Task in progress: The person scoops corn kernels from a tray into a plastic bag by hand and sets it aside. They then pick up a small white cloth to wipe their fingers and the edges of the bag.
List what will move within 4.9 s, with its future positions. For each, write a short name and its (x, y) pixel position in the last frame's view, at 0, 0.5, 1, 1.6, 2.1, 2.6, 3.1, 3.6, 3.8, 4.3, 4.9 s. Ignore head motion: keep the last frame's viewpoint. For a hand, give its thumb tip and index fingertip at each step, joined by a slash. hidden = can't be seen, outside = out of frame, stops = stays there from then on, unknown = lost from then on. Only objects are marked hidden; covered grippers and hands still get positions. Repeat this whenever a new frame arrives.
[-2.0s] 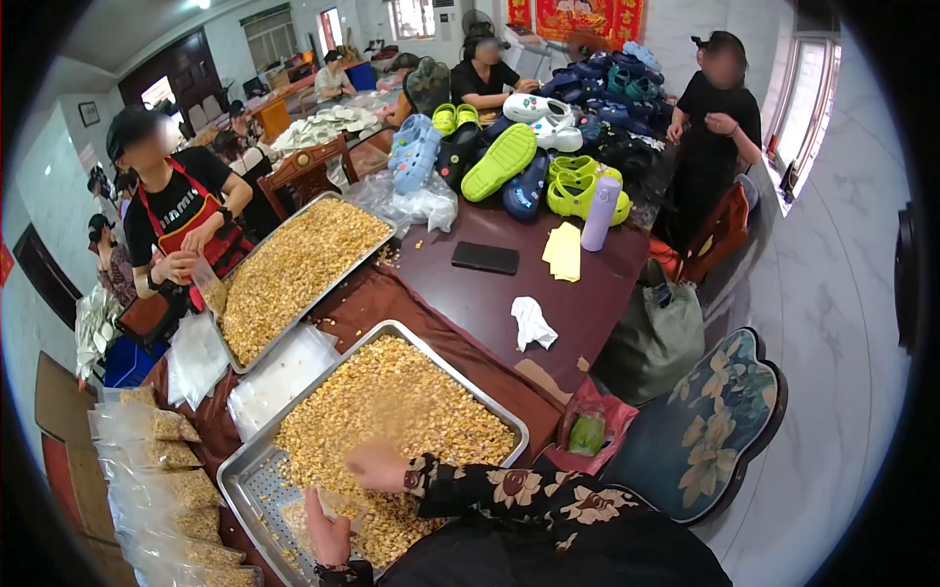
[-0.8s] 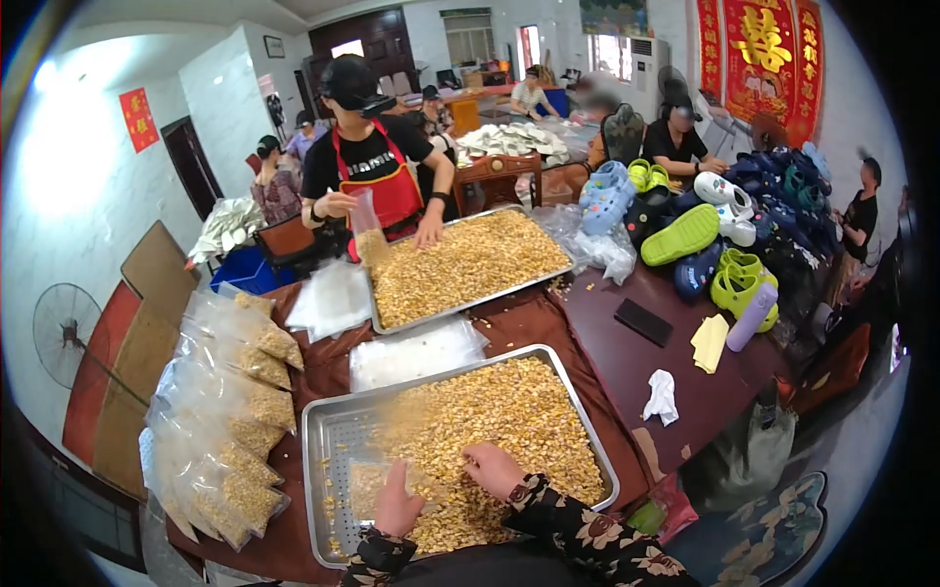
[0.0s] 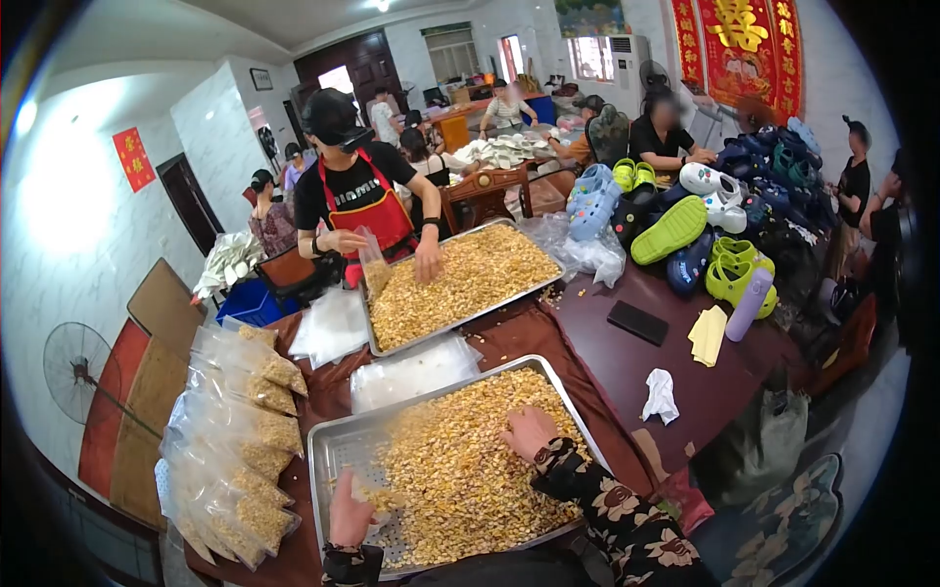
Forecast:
left hand: (373, 506)/(352, 470) (412, 508)/(395, 477) (414, 506)/(398, 475) (410, 502)/(400, 470) stops
right hand: (500, 437)/(511, 425) (471, 466)/(473, 459) (419, 478)/(417, 472) (462, 468)/(466, 462) (412, 493)/(408, 490) (499, 426)/(503, 423) (455, 463)/(454, 460) (422, 477)/(419, 475) (482, 432)/(484, 430) (474, 461)/(475, 459) (399, 491)/(398, 486)

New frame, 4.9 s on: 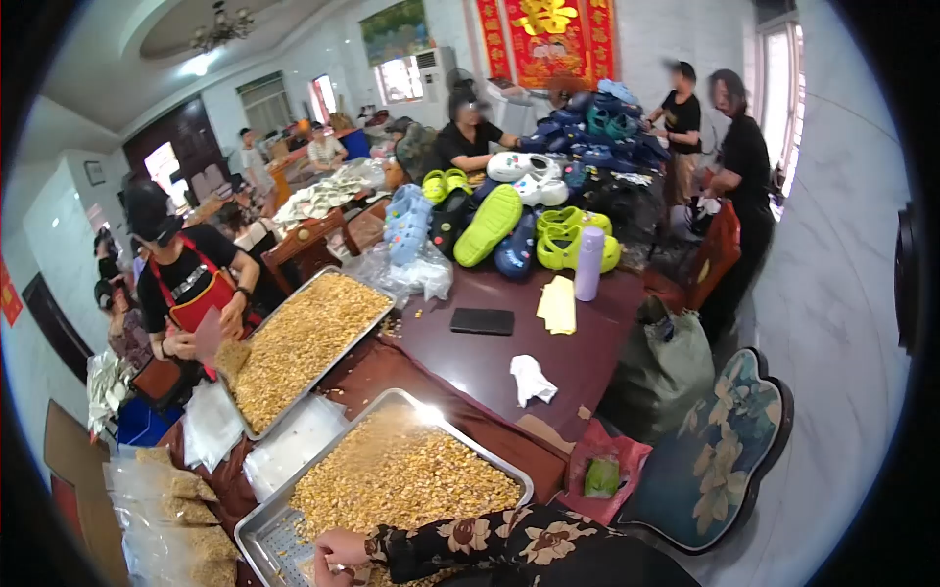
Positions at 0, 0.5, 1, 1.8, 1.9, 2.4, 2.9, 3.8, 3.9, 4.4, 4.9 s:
clear plastic bag of corn kernels: (308, 566) outside (298, 575) (311, 576) stops
left hand: (344, 568)/(322, 542) outside/(243, 568) (317, 572)/(290, 552) (354, 557)/(321, 537) (350, 558)/(319, 537) (347, 564)/(323, 542) (351, 562)/(326, 541) stops
right hand: (329, 558)/(327, 554) (345, 504)/(342, 500) (361, 495)/(361, 483) (339, 552)/(340, 548) (344, 555)/(347, 550) (369, 486)/(376, 475) (379, 515)/(376, 505) (376, 500)/(380, 486) (379, 513)/(383, 497) (360, 524)/(361, 521) (352, 518)/(352, 512)

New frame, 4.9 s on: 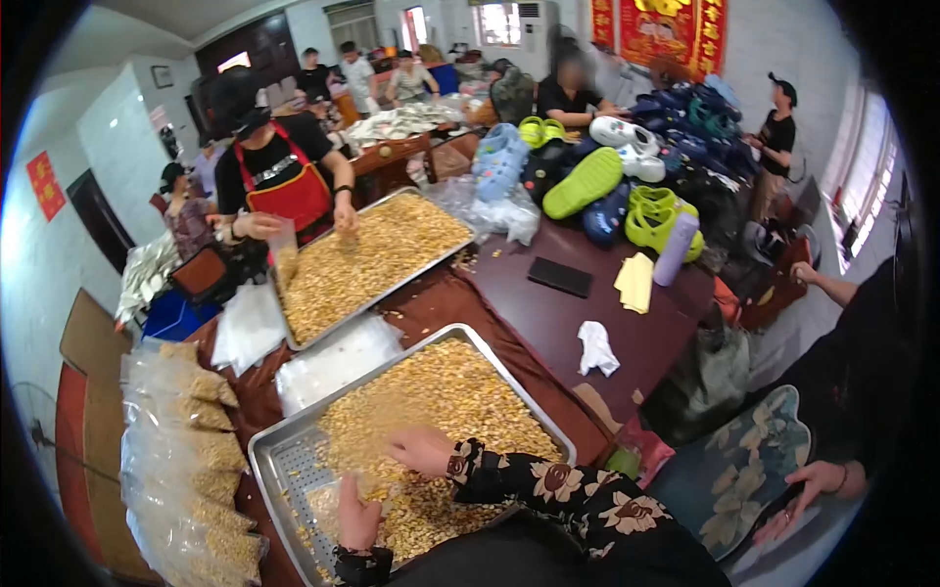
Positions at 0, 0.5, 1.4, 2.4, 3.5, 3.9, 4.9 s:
clear plastic bag of corn kernels: (332, 503) (332, 506) (323, 511) (314, 508) (312, 509) (312, 510) (333, 520)
right hand: (392, 455)/(391, 449) (431, 413)/(418, 419) (382, 471)/(385, 468) (377, 471)/(380, 462) (377, 476)/(383, 473) (388, 480)/(368, 454) (407, 488)/(397, 465)

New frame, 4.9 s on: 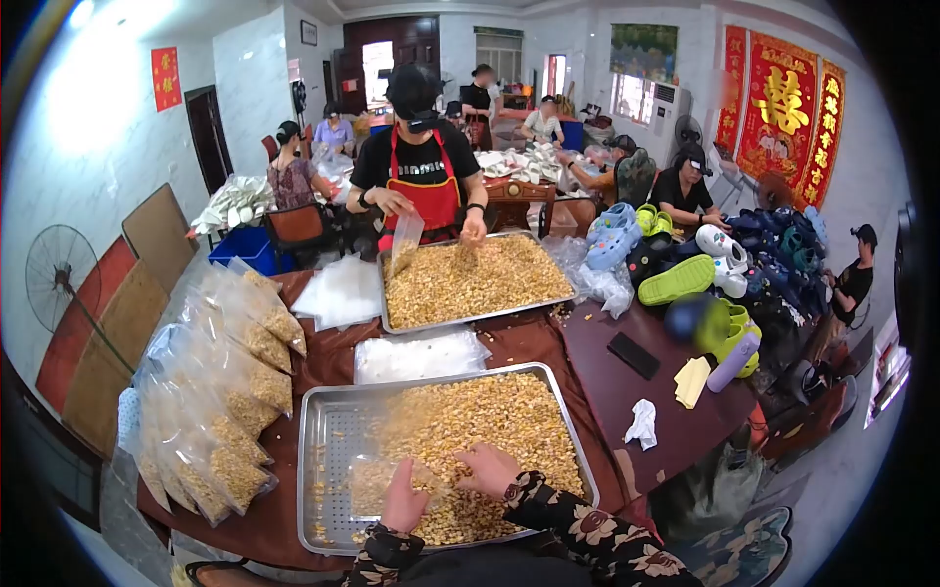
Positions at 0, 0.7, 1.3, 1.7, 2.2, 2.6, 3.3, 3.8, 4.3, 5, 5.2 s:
right hand: (457, 480)/(456, 458) (431, 480)/(431, 470) (474, 493)/(475, 468) (460, 470)/(461, 465) (463, 475)/(464, 450) (475, 472)/(473, 464) (485, 463)/(493, 439) (480, 467)/(484, 459) (444, 459)/(446, 449) (459, 470)/(459, 458) (440, 469)/(436, 451)

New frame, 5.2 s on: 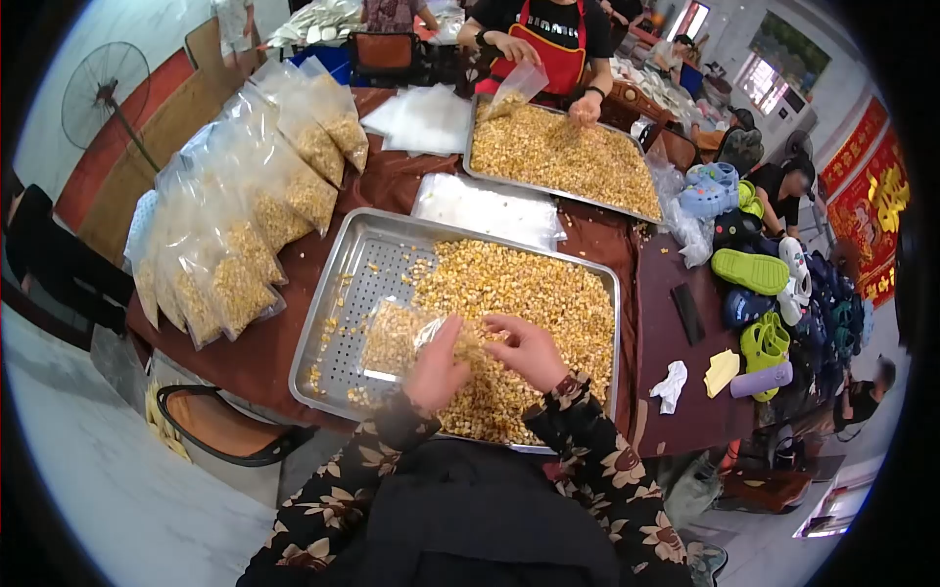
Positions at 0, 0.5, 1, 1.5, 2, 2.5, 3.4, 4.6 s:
clear plastic bag of corn kernels: (401, 338) (405, 341) (405, 339) (402, 339) (404, 340) (404, 340) (369, 313) (408, 339)
left hand: (463, 363)/(456, 321) (456, 361)/(458, 316) (463, 365)/(457, 321) (461, 363)/(456, 321) (462, 364)/(457, 323) (460, 364)/(457, 322) (351, 324)/(354, 276) (457, 365)/(455, 319)
right hand: (489, 348)/(490, 325) (513, 399)/(523, 366) (487, 350)/(482, 337) (500, 366)/(502, 340) (487, 346)/(482, 335) (506, 383)/(515, 348) (524, 348)/(524, 336) (498, 342)/(491, 330)

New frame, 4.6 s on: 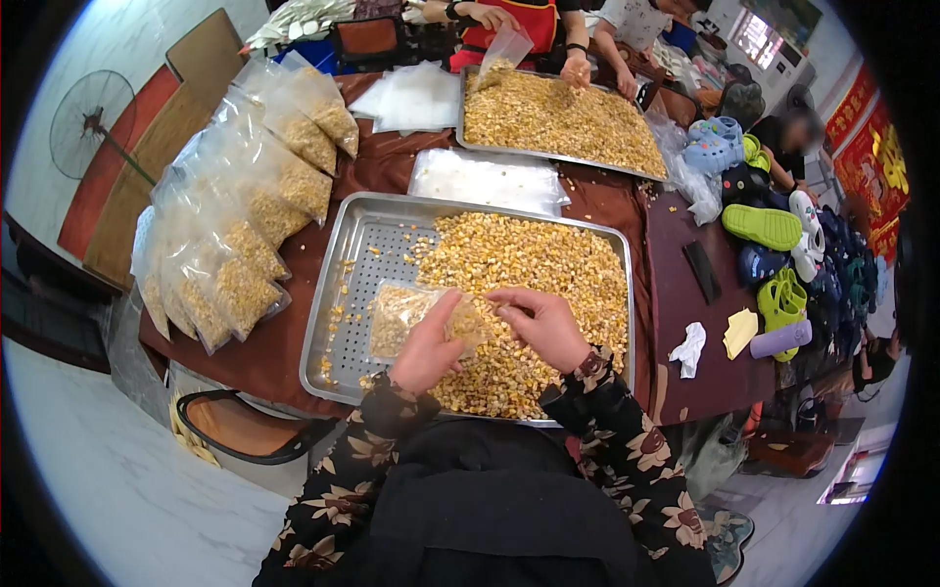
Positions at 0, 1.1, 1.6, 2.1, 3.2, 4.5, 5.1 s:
clear plastic bag of corn kernels: (410, 320) (409, 321) (412, 320) (409, 320) (436, 280) (255, 264) (257, 244)
left hand: (463, 342)/(457, 295) (458, 343)/(454, 293) (462, 347)/(460, 298) (451, 343)/(453, 293) (410, 312)/(411, 258) (229, 232)/(236, 199) (208, 236)/(208, 219)
right hand: (503, 315)/(495, 303) (495, 319)/(496, 297) (509, 352)/(505, 331) (485, 337)/(481, 317) (528, 379)/(532, 344) (539, 333)/(533, 325) (542, 353)/(541, 347)

